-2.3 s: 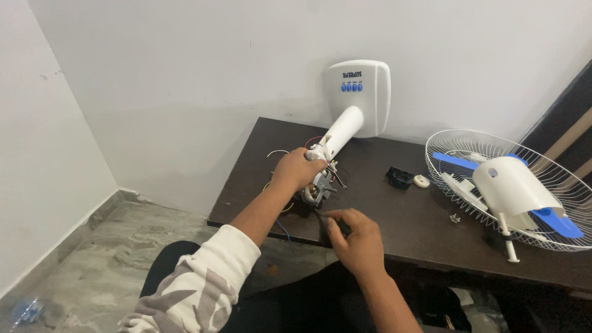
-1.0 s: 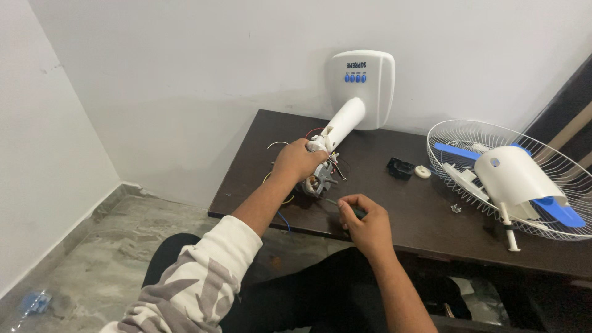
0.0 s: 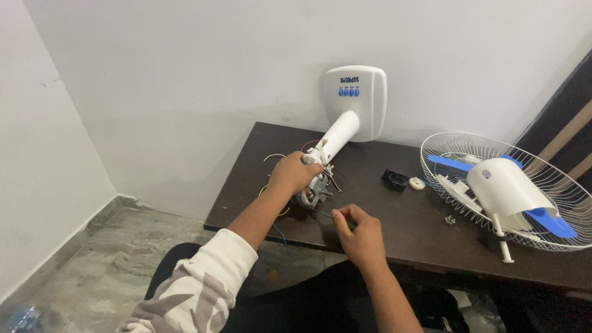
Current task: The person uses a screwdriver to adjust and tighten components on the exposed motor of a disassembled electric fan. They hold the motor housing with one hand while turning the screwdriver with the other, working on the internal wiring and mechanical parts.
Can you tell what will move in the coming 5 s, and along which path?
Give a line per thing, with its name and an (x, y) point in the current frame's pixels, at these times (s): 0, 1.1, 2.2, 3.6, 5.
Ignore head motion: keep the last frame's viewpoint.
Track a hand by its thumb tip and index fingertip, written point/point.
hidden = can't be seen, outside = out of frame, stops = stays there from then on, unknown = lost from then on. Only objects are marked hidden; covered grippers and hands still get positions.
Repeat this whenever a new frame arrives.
green-handled screwdriver: (339, 220) (341, 218) (360, 193) stops
right hand: (334, 215)/(336, 220) (340, 219)/(340, 213) (317, 215)/(320, 208) stops

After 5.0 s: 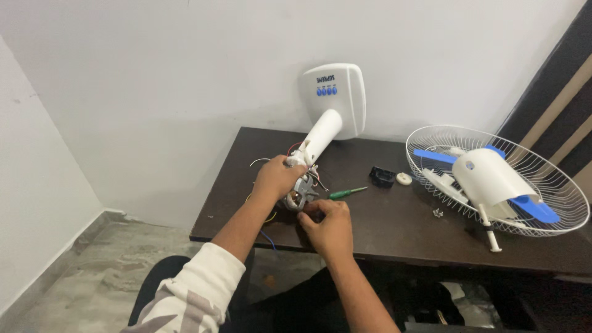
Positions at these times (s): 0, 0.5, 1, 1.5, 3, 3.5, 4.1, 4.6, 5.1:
green-handled screwdriver: (346, 192) (346, 192) (346, 192) (346, 192) (346, 192) (346, 192) (346, 192) (351, 189) (359, 207)
left hand: (304, 167)/(289, 162) (305, 167)/(289, 163) (305, 166)/(289, 162) (305, 166)/(289, 163) (302, 169)/(287, 162) (303, 169)/(290, 162) (304, 172)/(290, 165) (295, 174)/(293, 163) (313, 225)/(298, 172)
right hand: (301, 215)/(307, 212) (300, 214)/(309, 212) (303, 210)/(307, 209) (304, 211)/(309, 211) (456, 222)/(460, 220) (450, 221)/(456, 221) (414, 228)/(414, 224) (337, 200)/(348, 181) (357, 212)/(365, 200)

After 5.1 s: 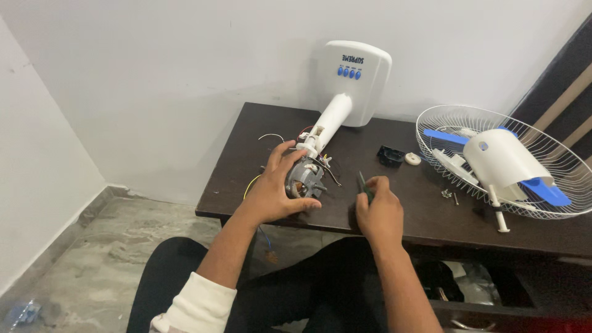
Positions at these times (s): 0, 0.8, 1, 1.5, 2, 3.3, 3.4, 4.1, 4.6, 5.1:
green-handled screwdriver: (365, 189) (316, 203) (317, 202) (320, 201) (317, 200) (306, 196) (303, 196) (309, 201) (306, 203) (307, 206)
left hand: (318, 206)/(304, 151) (308, 204)/(293, 149) (310, 204)/(283, 148) (310, 206)/(288, 159) stops
right hand: (362, 194)/(371, 182) (310, 200)/(314, 192) (314, 200)/(312, 199) (322, 185)/(315, 208) (320, 184)/(314, 208) (311, 203)/(308, 192) (313, 207)/(307, 193) (298, 204)/(305, 196) (296, 204)/(302, 196) (297, 206)/(301, 201)

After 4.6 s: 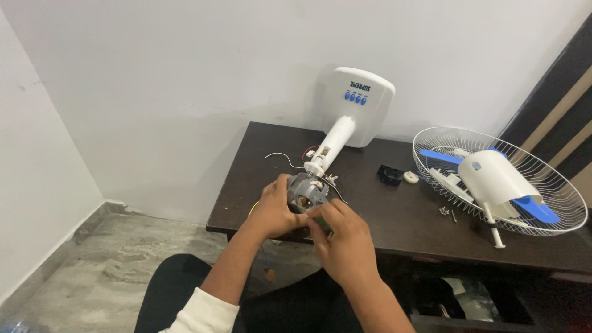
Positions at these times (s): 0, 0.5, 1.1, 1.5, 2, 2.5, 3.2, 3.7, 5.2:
right hand: (307, 220)/(311, 212) (306, 222)/(310, 217) (313, 214)/(312, 219) (313, 216)/(312, 216) (316, 219)/(314, 212) (316, 210)/(326, 212) (309, 219)/(318, 215) (311, 214)/(319, 211) (309, 214)/(318, 216)

